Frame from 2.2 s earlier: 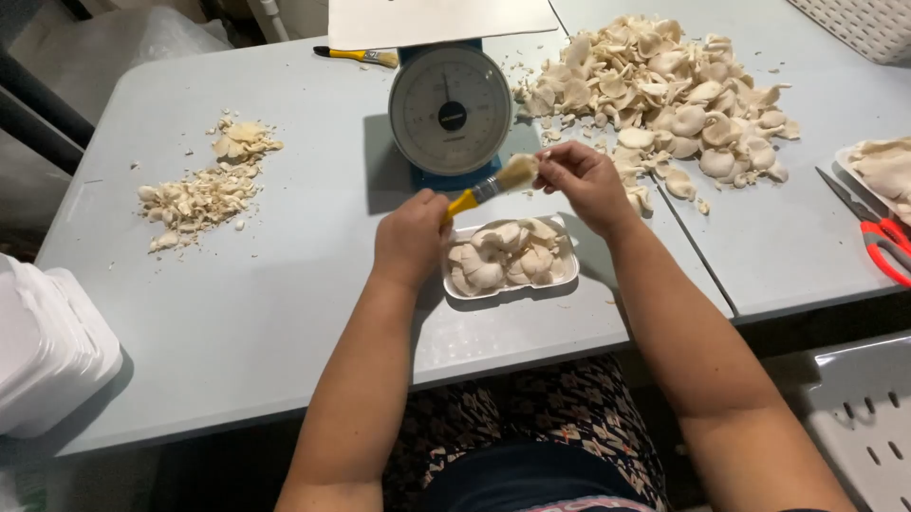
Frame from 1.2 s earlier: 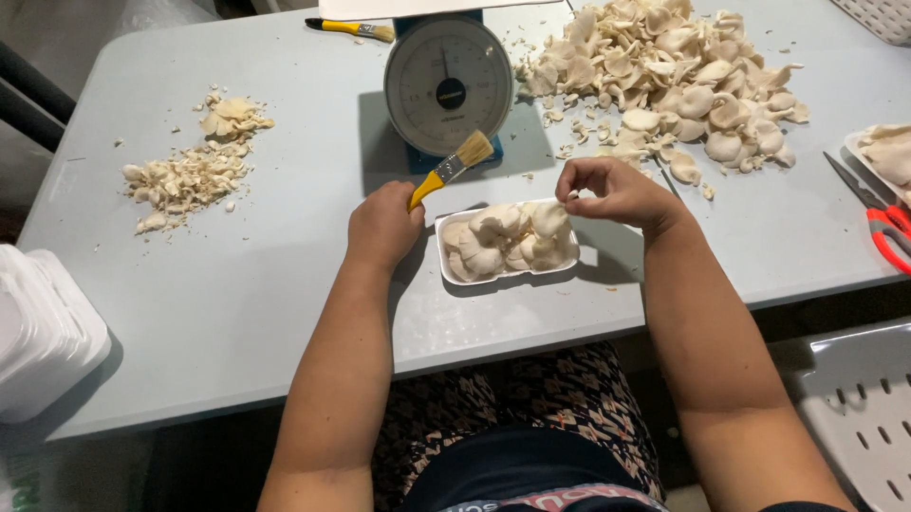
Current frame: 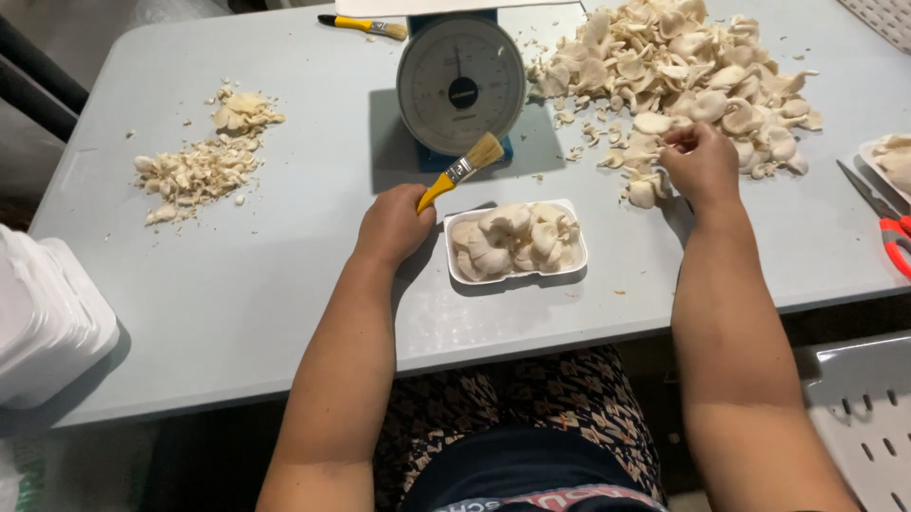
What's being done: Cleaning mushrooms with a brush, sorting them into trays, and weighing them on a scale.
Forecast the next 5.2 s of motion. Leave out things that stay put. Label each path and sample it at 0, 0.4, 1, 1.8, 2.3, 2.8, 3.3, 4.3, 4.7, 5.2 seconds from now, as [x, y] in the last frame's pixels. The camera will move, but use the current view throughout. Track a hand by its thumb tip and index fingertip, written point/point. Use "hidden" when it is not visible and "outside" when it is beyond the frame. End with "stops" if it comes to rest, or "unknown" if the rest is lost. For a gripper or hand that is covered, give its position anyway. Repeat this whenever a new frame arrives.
pale oyster mushroom: [643, 146] [640, 149] [578, 146] [528, 152] [529, 153] [579, 244] [560, 245] hidden hidden hidden
left hand: [428, 208]/[429, 216] [429, 208]/[429, 215] [441, 213]/[440, 220] [420, 199]/[417, 202] [419, 200]/[413, 200] [417, 202]/[417, 207] [418, 204]/[420, 211] stops
right hand: [660, 151]/[669, 143] [660, 160]/[659, 154] [595, 155]/[588, 148] [549, 151]/[542, 146] [549, 152]/[542, 147] [586, 231]/[583, 225] [566, 248]/[564, 235] [693, 131]/[689, 126] [670, 144]/[662, 140] [655, 135]/[664, 131]

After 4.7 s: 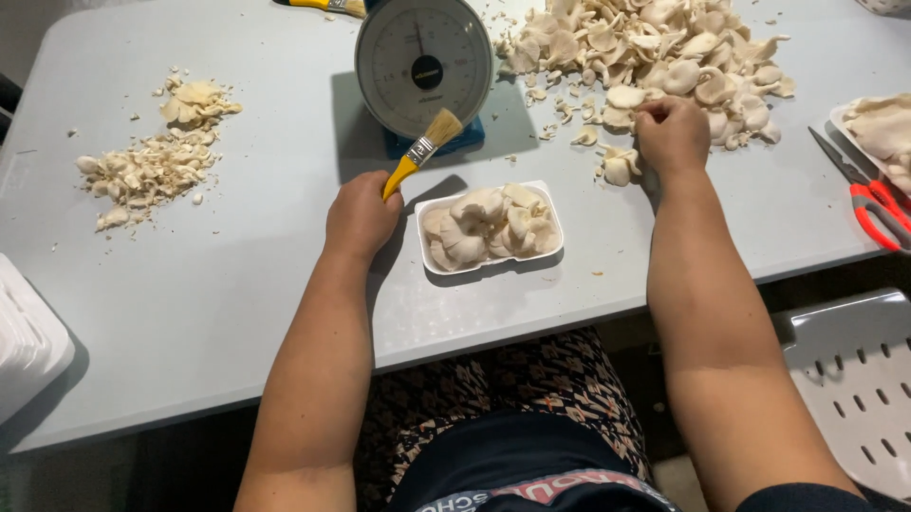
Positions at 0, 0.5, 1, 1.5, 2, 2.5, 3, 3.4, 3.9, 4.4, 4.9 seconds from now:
pale oyster mushroom: hidden [618, 112] [591, 116] [508, 121] [488, 123] [488, 117] [509, 135] [494, 238] stops
left hand: [393, 194]/[392, 205] [393, 196]/[396, 203] [407, 198]/[408, 204] [408, 198]/[406, 203] [388, 201]/[392, 202] [398, 194]/[395, 197] [383, 191]/[380, 193] [385, 189]/[385, 194] [386, 191]/[386, 197] [389, 192]/[390, 200] [402, 192]/[404, 183]
right hand: [645, 117]/[637, 113] [629, 108]/[639, 104] [590, 107]/[587, 96] [511, 98]/[505, 93] [505, 119]/[500, 107] [505, 124]/[505, 111] [523, 137]/[529, 121] [502, 231]/[499, 231] [502, 239]/[499, 232] [627, 158]/[625, 150] [534, 98]/[532, 90]

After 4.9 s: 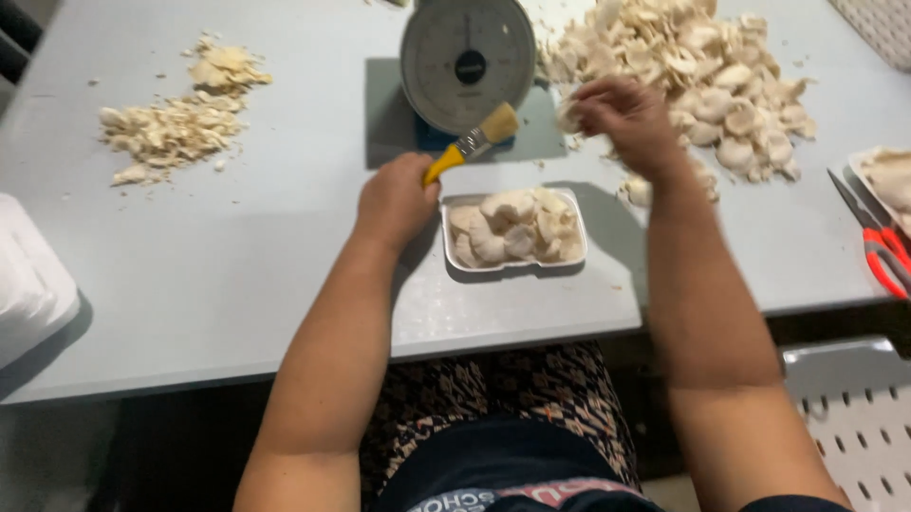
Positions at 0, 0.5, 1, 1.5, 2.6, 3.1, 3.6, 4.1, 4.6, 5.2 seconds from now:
pale oyster mushroom: [572, 115] [545, 115] [528, 137] [535, 128] [575, 219] hidden hidden hidden hidden hidden
small pale oyster mushroom: hidden hidden hidden hidden hidden hidden hidden [554, 120] [532, 125] [539, 148]
left hand: [433, 184]/[435, 175] [423, 184]/[420, 185] [433, 187]/[430, 192] [436, 185]/[431, 187] [428, 186]/[426, 191] [428, 189]/[423, 195] [434, 190]/[432, 195] [435, 187]/[433, 191] [418, 183]/[416, 189] [427, 184]/[426, 185]
right hand: [577, 106]/[577, 98] [568, 112]/[569, 104] [544, 133]/[542, 125] [551, 127]/[551, 120] [568, 213]/[569, 206] [719, 153]/[716, 143] [680, 174]/[675, 162] [567, 127]/[560, 113] [546, 128]/[543, 115] [547, 160]/[553, 144]

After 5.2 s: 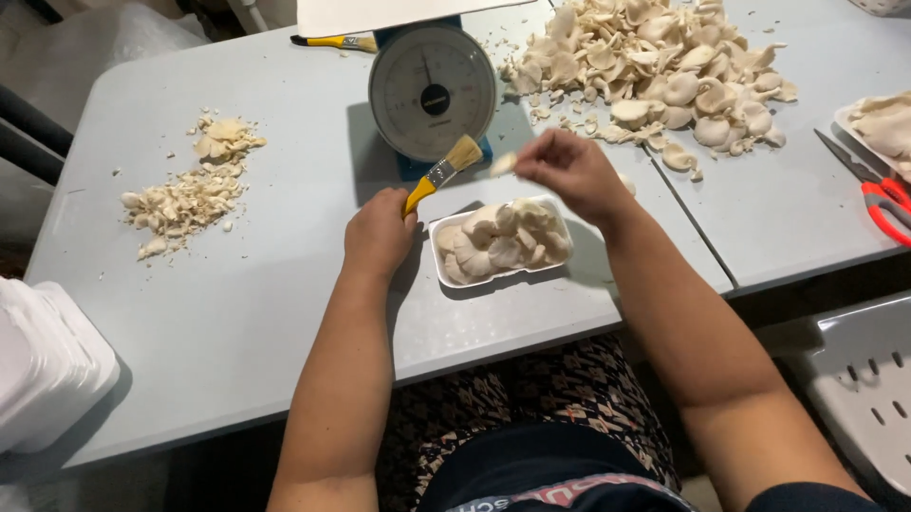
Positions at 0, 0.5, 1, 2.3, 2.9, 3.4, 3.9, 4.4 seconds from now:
yellow-handled brush: [436, 178] [437, 178] [439, 177] [439, 179] [454, 169] [453, 179] [456, 181] [447, 174]
small pale oyster mushroom: [503, 165] [469, 255] [483, 249] hidden hidden hidden hidden hidden
round pale oyster mushroom: [622, 184] [622, 184] [622, 184] [601, 165] [499, 142] [492, 158] [495, 162] [499, 148]
left hand: [411, 213]/[410, 215] [412, 212]/[410, 214] [411, 212]/[412, 217] [411, 216]/[408, 222] [424, 205]/[423, 207] [425, 211]/[422, 216] [430, 217]/[426, 217] [422, 207]/[419, 212]
right hand: [512, 174]/[516, 158] [485, 247]/[461, 247] [501, 243]/[489, 244] [590, 158]/[591, 136] [515, 126]/[507, 129] [506, 150]/[499, 140] [510, 160]/[505, 149] [513, 149]/[512, 139]

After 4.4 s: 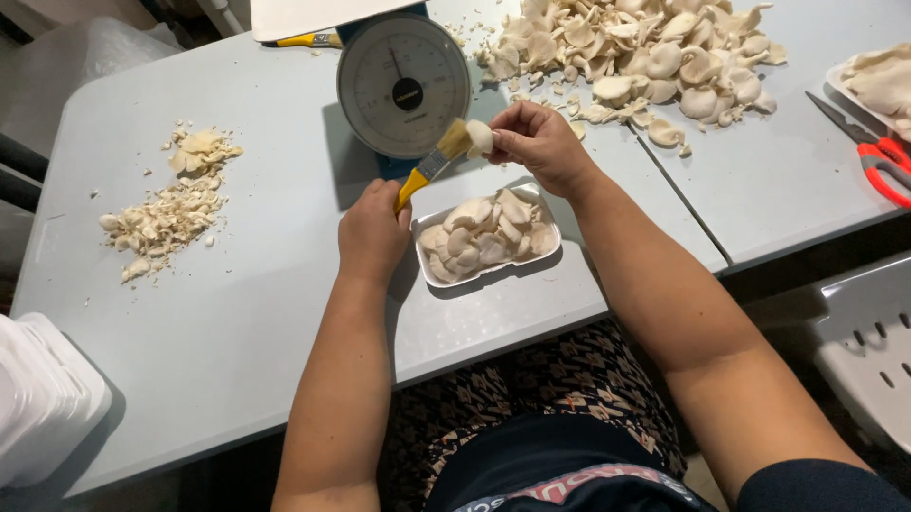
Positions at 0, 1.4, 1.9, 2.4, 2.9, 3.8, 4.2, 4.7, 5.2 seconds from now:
round pale oyster mushroom: [478, 137] [495, 220] stops
pale oyster mushroom: hidden hidden hidden hidden [487, 148] [478, 138] [479, 139] [514, 159] [523, 196]
left hand: [403, 203]/[401, 209] [396, 210]/[396, 214] [401, 207]/[396, 218] [407, 212]/[403, 213] [409, 213]/[404, 212] [403, 206]/[402, 205] [387, 202]/[384, 205] [385, 207]/[381, 210] [388, 210]/[386, 213]
right hand: [491, 136]/[490, 126] [500, 232]/[503, 203] [684, 82]/[679, 70] [705, 90]/[713, 87] [498, 150]/[491, 125] [497, 143]/[490, 126] [498, 141]/[491, 127] [525, 161]/[531, 154] [531, 196]/[532, 194]

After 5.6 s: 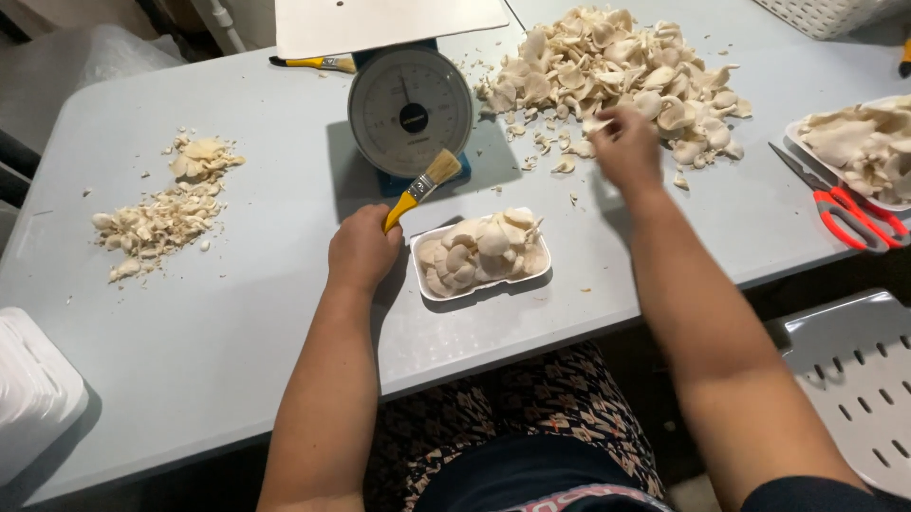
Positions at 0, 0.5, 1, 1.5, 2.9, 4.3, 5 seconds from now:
yellow-handled brush: [417, 191] [420, 194] [421, 194] [446, 198] [416, 191] [421, 192] [424, 196]
flat pale oyster mushroom: [597, 127] [593, 127] [547, 127] [481, 187] [490, 177] hidden hidden
left hand: [392, 227]/[391, 234] [397, 228]/[394, 233] [400, 230]/[398, 234] [412, 227]/[410, 229] [385, 225]/[383, 229] [395, 229]/[391, 238] [399, 232]/[398, 238]
right hand: [592, 135]/[590, 122] [586, 131]/[607, 125] [545, 146]/[555, 133] [494, 175]/[484, 168] [506, 180]/[513, 175] [695, 102]/[691, 90] [631, 113]/[645, 104]

